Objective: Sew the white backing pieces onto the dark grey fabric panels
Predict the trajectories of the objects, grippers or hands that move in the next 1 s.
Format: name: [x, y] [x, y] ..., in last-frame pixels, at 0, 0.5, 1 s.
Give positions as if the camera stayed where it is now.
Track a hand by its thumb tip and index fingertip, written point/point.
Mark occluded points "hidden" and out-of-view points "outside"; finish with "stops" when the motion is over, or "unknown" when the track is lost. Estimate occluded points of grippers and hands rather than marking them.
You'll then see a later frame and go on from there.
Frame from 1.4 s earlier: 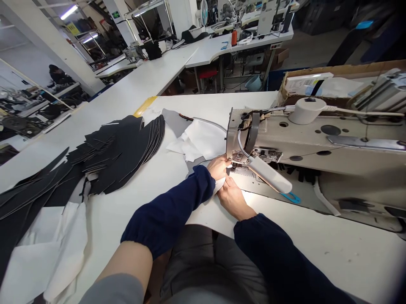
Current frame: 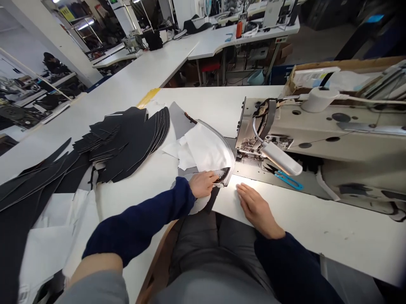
grey fabric panel with white backing: [204, 152] [198, 151] [157, 177]
left hand: [214, 183]/[218, 181] [220, 170]/[219, 174] [131, 194]/[146, 192]
right hand: [240, 198]/[233, 189] [239, 199]/[232, 190] [183, 211]/[171, 200]

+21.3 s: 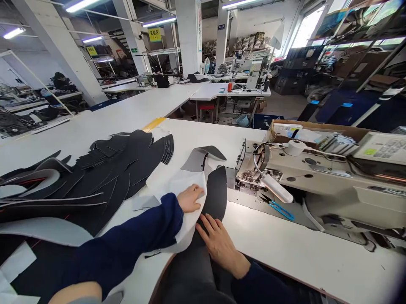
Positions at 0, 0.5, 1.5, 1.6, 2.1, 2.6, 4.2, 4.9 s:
grey fabric panel with white backing: [184, 196] [183, 189] [181, 185] [181, 185] [197, 206] [207, 211] [211, 212] [210, 205]
plain dark grey curved fabric panel: [211, 211] [216, 202] [208, 194] [208, 193] [220, 203] hidden hidden hidden
left hand: [201, 204]/[205, 192] [201, 190]/[201, 178] [198, 188]/[203, 180] [197, 188]/[202, 181] [219, 195]/[221, 181] [226, 199]/[228, 187] [231, 202]/[234, 192] [232, 207]/[236, 200]

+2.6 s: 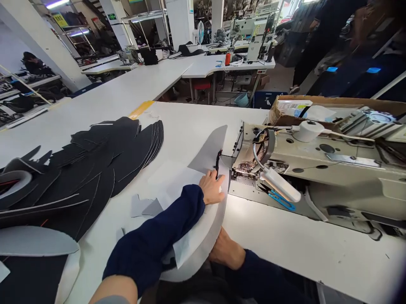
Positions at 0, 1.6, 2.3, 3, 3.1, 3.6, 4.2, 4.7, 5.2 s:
grey fabric panel with white backing: [200, 207] [205, 208] [204, 200] [205, 190] [207, 189] [207, 177] [205, 172] [207, 165] [209, 164]
left hand: [221, 194]/[224, 180] [227, 197]/[230, 184] [228, 202]/[233, 194] [225, 216]/[230, 206] [226, 212]/[231, 203] [229, 195]/[231, 191] [229, 197]/[231, 194] [232, 183]/[233, 180] [227, 198]/[234, 193]

